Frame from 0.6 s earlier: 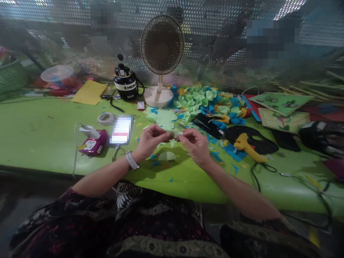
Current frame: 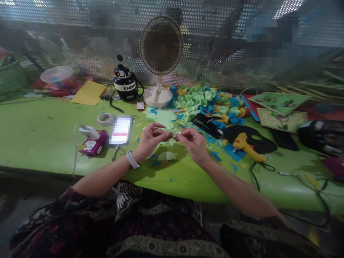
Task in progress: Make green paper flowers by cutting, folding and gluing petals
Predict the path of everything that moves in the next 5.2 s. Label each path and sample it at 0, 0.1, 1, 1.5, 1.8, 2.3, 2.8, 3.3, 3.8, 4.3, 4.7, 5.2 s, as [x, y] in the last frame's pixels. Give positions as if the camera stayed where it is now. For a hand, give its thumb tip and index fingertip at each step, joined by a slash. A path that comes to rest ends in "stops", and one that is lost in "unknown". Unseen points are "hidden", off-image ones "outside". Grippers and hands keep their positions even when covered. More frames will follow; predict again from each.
light green paper flower cutout: [175, 134] [175, 134] [174, 134] [172, 136] [172, 138] [171, 141] [172, 139] [171, 136] [172, 137] [171, 134] [170, 135] [169, 141]
left hand: [171, 134]/[162, 128] [170, 133]/[162, 128] [171, 134]/[164, 129] [171, 136]/[167, 131] [172, 138]/[167, 141] [174, 140]/[168, 144] [172, 137]/[167, 141] [173, 139]/[166, 143] [170, 137]/[166, 140] [166, 125]/[165, 130] [169, 134]/[165, 139] [172, 137]/[168, 139]
right hand: [176, 135]/[181, 137] [176, 135]/[181, 136] [173, 135]/[177, 139] [172, 137]/[177, 141] [171, 140]/[176, 142] [172, 137]/[175, 142] [171, 139]/[175, 142] [173, 136]/[177, 143] [173, 139]/[179, 143] [172, 138]/[175, 144] [174, 142]/[171, 136] [173, 141]/[169, 142]

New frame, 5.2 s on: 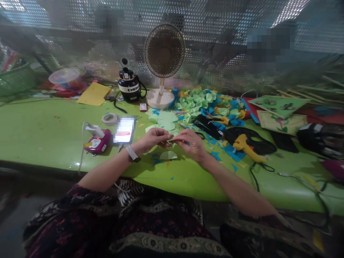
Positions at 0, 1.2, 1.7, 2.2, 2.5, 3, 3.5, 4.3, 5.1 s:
light green paper flower cutout: [171, 140] [175, 138] [175, 137] [175, 138] [175, 140] [173, 137] [169, 137] [168, 132] [167, 131]
black-handled scissors: [198, 134] [198, 134] [198, 134] [198, 134] [198, 134] [198, 134] [194, 133] [192, 129] [175, 136]
left hand: [174, 137]/[170, 139] [175, 138]/[174, 140] [175, 138]/[174, 141] [175, 139]/[175, 142] [175, 139]/[172, 143] [175, 139]/[169, 141] [173, 132]/[167, 134] [169, 127]/[164, 129] [168, 125]/[163, 128]
right hand: [175, 141]/[171, 141] [177, 136]/[178, 138] [176, 137]/[178, 139] [176, 135]/[180, 143] [174, 137]/[180, 145] [174, 138]/[176, 145] [194, 136]/[195, 136] [194, 137]/[197, 135] [171, 144]/[179, 143]

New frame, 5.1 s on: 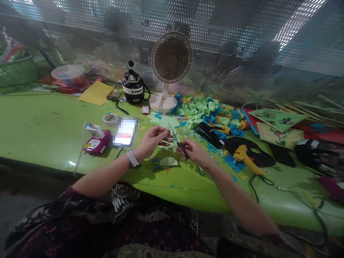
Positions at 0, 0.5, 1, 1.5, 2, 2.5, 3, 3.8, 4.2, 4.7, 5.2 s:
light green paper flower cutout: [170, 137] [170, 137] [171, 137] [171, 136] [171, 137] [170, 135] [169, 135] [169, 135] [172, 135] [176, 139] [174, 161]
black-handled scissors: [179, 143] [179, 144] [180, 143] [180, 143] [181, 144] [181, 144] [181, 143] [194, 134] [194, 137] [199, 141] [199, 141]
left hand: [171, 131]/[166, 133] [171, 132]/[166, 134] [172, 132]/[165, 134] [170, 130]/[165, 132] [172, 132]/[167, 134] [171, 130]/[167, 133] [170, 129]/[166, 132] [166, 132]/[167, 131] [170, 134]/[171, 131] [176, 140]/[180, 129] [167, 131]/[168, 125]
right hand: [173, 150]/[181, 149] [173, 151]/[181, 149] [173, 149]/[182, 149] [173, 149]/[183, 150] [175, 148]/[184, 150] [174, 148]/[184, 150] [175, 147]/[185, 150] [195, 140]/[199, 141] [196, 142]/[200, 142] [179, 141]/[177, 141] [172, 161]/[175, 164]

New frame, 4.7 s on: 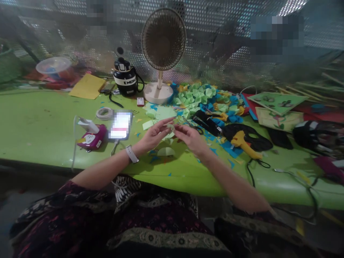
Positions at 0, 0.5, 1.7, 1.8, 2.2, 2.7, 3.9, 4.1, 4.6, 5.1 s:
light green paper flower cutout: [171, 129] [171, 151] [173, 136] [173, 136] [174, 137] [173, 139] [174, 135] stops
light green half-round paper piece: [166, 151] [165, 152] [172, 138] [172, 137] [173, 138] hidden hidden hidden hidden hidden
left hand: [172, 130]/[175, 118] [163, 122]/[164, 115] [173, 139]/[173, 138] [173, 140]/[174, 138] [173, 141]/[175, 137] [174, 141]/[174, 143] [172, 136]/[169, 138] stops
right hand: [174, 130]/[173, 132] [169, 151]/[173, 154] [177, 137]/[182, 138] [177, 138]/[181, 140] [175, 140]/[180, 141] [173, 143]/[180, 143] [175, 137]/[179, 133] [175, 138]/[179, 134] stops

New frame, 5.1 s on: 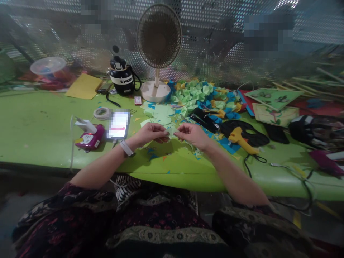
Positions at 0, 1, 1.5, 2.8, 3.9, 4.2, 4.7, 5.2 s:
light green paper flower cutout: [171, 132] [168, 131] [167, 130] [165, 143] [164, 140] stops
black stapler: [204, 120] [202, 120] [205, 119] [184, 144] [180, 144] stops
left hand: [170, 134]/[167, 135] [165, 131]/[163, 131] [163, 130]/[160, 129] [167, 142]/[162, 142] [166, 143]/[161, 141] stops
right hand: [172, 135]/[177, 134] [194, 118]/[197, 116] [204, 120]/[204, 115] [167, 122]/[169, 124] unknown

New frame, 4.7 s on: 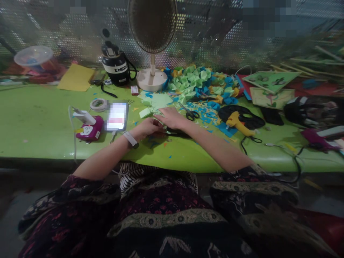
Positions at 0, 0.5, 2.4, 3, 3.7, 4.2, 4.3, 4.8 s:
light green paper flower cutout: [164, 128] [164, 128] hidden [166, 127] [172, 116] stops
black stapler: [178, 133] [179, 132] [182, 132] [186, 127] [204, 103] [205, 105] [207, 99] [207, 99]
left hand: [166, 132]/[162, 129] [165, 131]/[160, 127] [179, 111]/[181, 110] [166, 130]/[167, 127] [168, 121]/[168, 116] [168, 116]/[164, 114] [168, 115]/[164, 114] [168, 113]/[166, 114]

